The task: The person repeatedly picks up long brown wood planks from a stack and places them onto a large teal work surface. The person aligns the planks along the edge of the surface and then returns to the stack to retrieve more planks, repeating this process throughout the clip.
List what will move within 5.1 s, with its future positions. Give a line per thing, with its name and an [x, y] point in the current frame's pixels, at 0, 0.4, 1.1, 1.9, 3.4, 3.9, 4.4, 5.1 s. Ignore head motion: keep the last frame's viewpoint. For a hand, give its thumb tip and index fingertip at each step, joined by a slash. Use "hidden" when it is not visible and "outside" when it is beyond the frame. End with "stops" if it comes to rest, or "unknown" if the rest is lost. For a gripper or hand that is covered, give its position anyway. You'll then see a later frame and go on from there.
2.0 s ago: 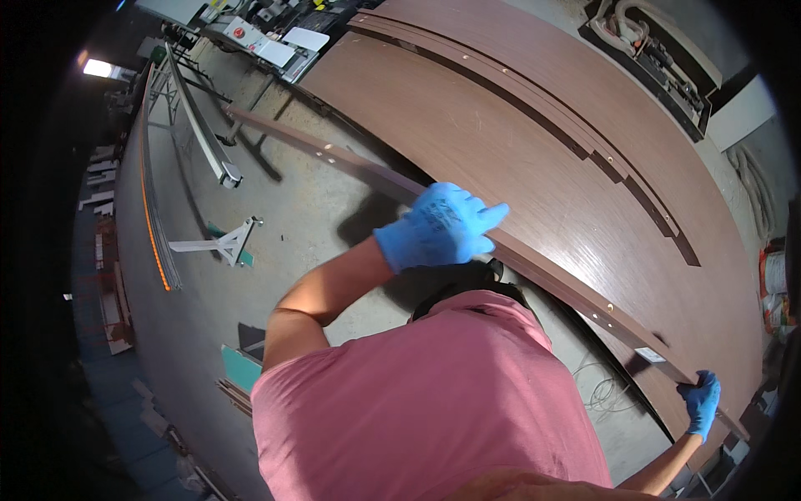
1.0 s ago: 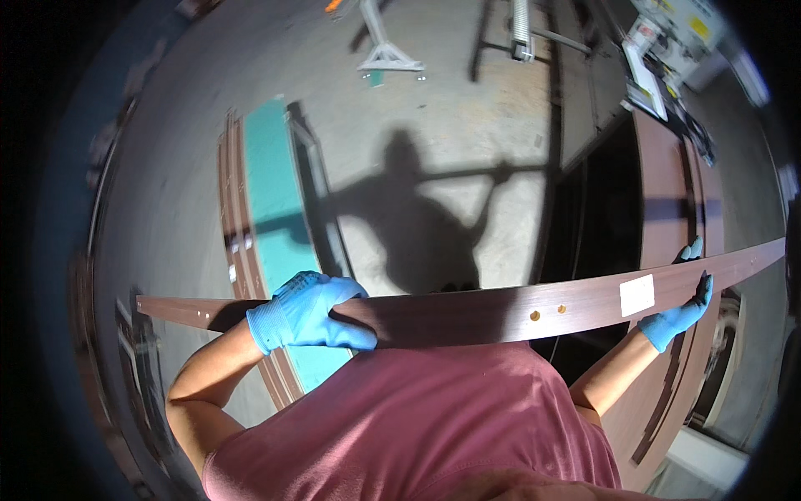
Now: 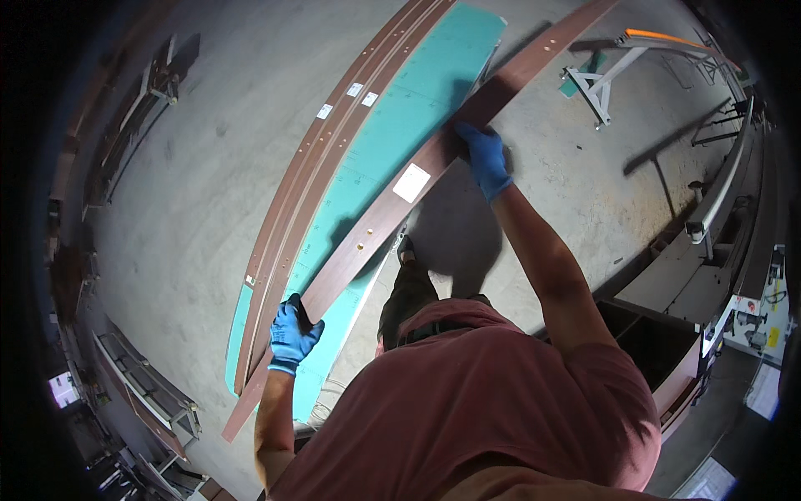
long brown wood plank with label: [390, 208] [348, 163] [341, 153] [336, 156] [342, 150] stops
shorter plain brown wood plank: hidden hidden hidden hidden [657, 400] [657, 400] [645, 408] [633, 413]
left hand: [322, 324]/[297, 295] [309, 273]/[294, 257] [316, 243]/[303, 235] [317, 244]/[308, 245] [395, 225]/[383, 229] [485, 283]/[477, 283] [490, 262]/[480, 258] [518, 289]/[508, 282]
right hand: [462, 124]/[461, 120] [388, 114]/[391, 114] [380, 121]/[382, 122] [383, 116]/[387, 116] [508, 299]/[511, 300] [613, 392]/[623, 393] [622, 427]/[626, 433] [573, 458]/[582, 465]

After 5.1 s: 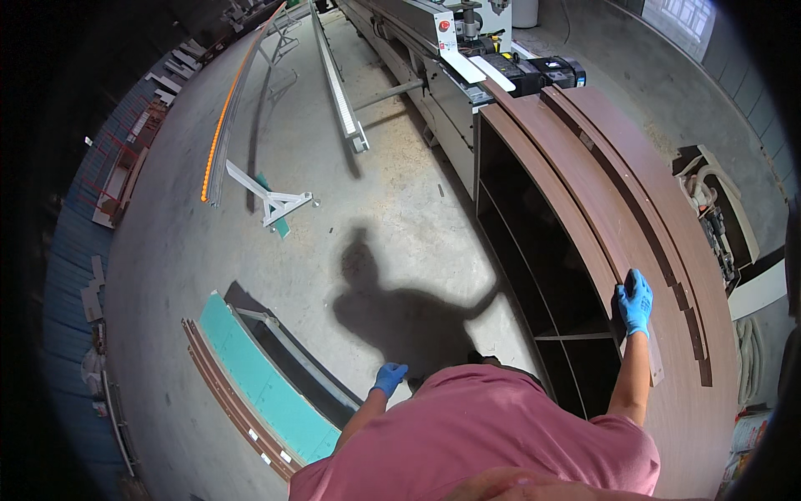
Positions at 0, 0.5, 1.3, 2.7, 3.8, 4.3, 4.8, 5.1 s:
shorter plain brown wood plank: [576, 198] [587, 217] [589, 218] [505, 289] [249, 421] [240, 421] [245, 424] [248, 424]
left hand: [408, 364]/[404, 369] [410, 370]/[405, 376] [423, 363]/[417, 364] [435, 351]/[420, 319] [324, 473]/[313, 476] [308, 461]/[307, 466] [299, 454]/[296, 459] [300, 455]/[293, 462]
right hand: [622, 288]/[634, 270] [632, 315]/[650, 292] [613, 284]/[630, 261] [560, 257]/[549, 241] [358, 440]/[342, 435] [358, 422]/[353, 417] [348, 412]/[347, 407] [350, 415]/[349, 410]

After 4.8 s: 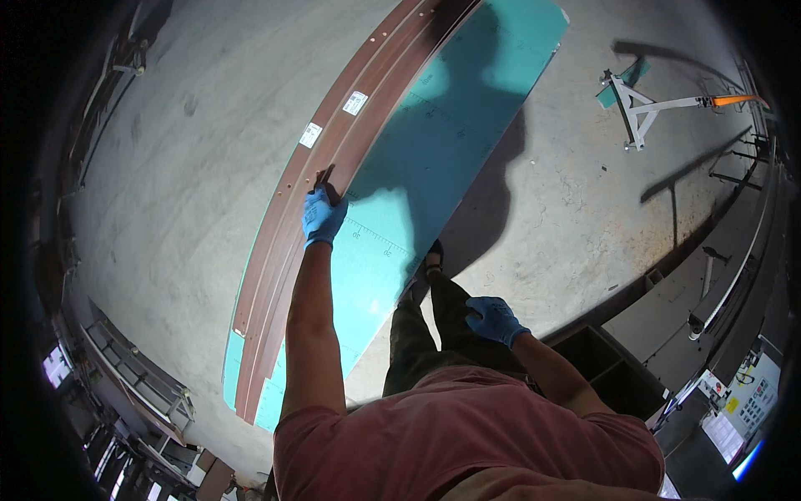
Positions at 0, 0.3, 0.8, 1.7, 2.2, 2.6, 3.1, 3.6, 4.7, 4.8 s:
shorter plain brown wood plank: [382, 100] [379, 103] [376, 107] [386, 112] [386, 112] [386, 112] [408, 70] [413, 67] [337, 176] [334, 176]
left hand: [344, 200]/[326, 190] [338, 195]/[317, 181] [343, 199]/[322, 189] [344, 266]/[329, 241] [382, 310]/[381, 288] [392, 240]/[382, 210] [387, 113]/[388, 89] [381, 118]/[392, 99] [309, 264]/[276, 243] [310, 265]/[274, 243]
right hand: [468, 316]/[469, 303] [463, 318]/[463, 303] [461, 317]/[461, 304] [467, 353]/[471, 348] [477, 380]/[476, 377] [485, 382]/[489, 377] [444, 349]/[444, 345] [438, 339]/[439, 336] [450, 322]/[455, 327] [439, 310]/[441, 310]

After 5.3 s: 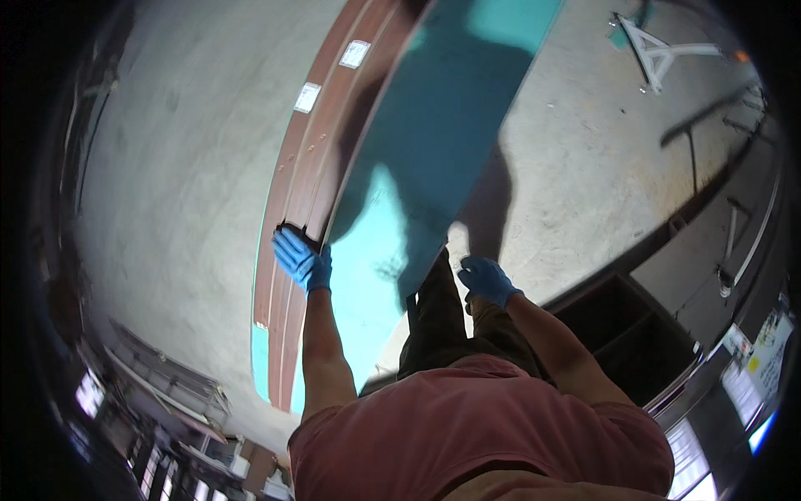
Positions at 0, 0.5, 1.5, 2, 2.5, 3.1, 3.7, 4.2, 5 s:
brown wood plank with label and holes: hidden [651, 428] [641, 430] [622, 439] [609, 460] [615, 467] [617, 472] [596, 433] [420, 122]
left hand: [326, 245]/[284, 228] [402, 248]/[385, 209] [533, 337]/[531, 306] [573, 382]/[584, 358] [599, 437]/[605, 446] [594, 434]/[602, 436] [583, 435]/[607, 414] [504, 408]/[505, 386] [399, 212]/[369, 195]
right hand: [459, 272]/[461, 265] [573, 321]/[577, 315] [602, 426]/[605, 430] [565, 440]/[576, 444] [535, 447]/[551, 450] [549, 486]/[570, 477] [605, 467]/[624, 455] [595, 418]/[606, 407] [500, 351]/[499, 335]

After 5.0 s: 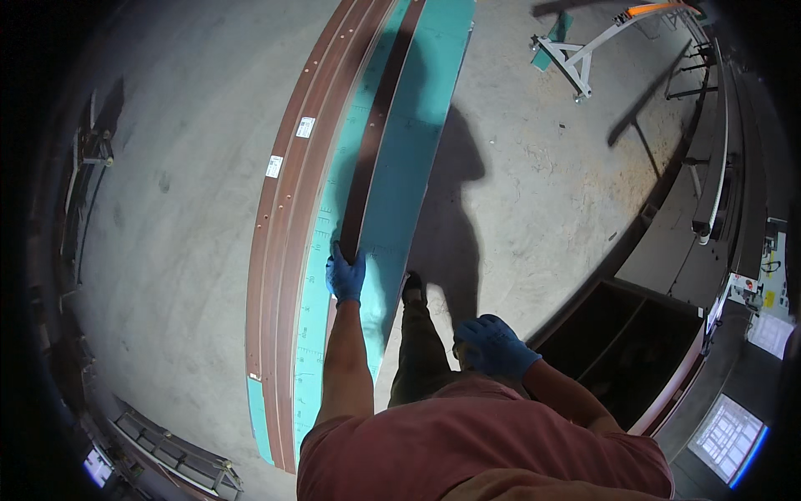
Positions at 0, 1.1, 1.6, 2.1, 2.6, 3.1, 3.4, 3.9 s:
brown wood plank with label and holes: [364, 169] [336, 195] [334, 188] stops
left hand: [362, 251]/[336, 240] [342, 219]/[330, 215] [337, 215]/[329, 214] [404, 285]/[398, 264] [424, 304]/[416, 308] [499, 327]/[494, 327] [487, 330]/[479, 327] [504, 327]/[495, 318]
right hand: [467, 354]/[462, 338] [464, 336]/[460, 319] [465, 338]/[462, 324] [476, 358]/[476, 350] [527, 386]/[530, 374] [614, 426]/[626, 429] stops

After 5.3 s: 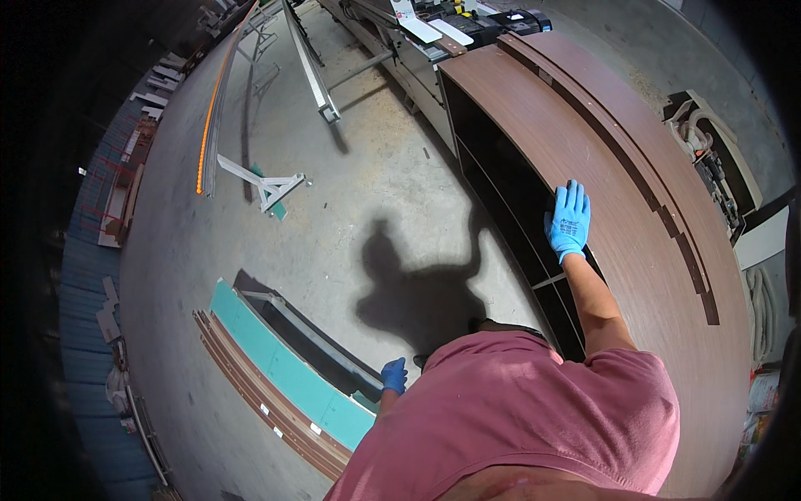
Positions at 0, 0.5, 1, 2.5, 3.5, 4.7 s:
long brown wood plank with label: [444, 43] [444, 43] [444, 43] [585, 102] [573, 92] [568, 72]
left hand: [404, 355]/[403, 358] [405, 353]/[403, 356] [404, 348]/[402, 351] [456, 293]/[447, 293] [466, 294]/[457, 294] [474, 281]/[469, 286]

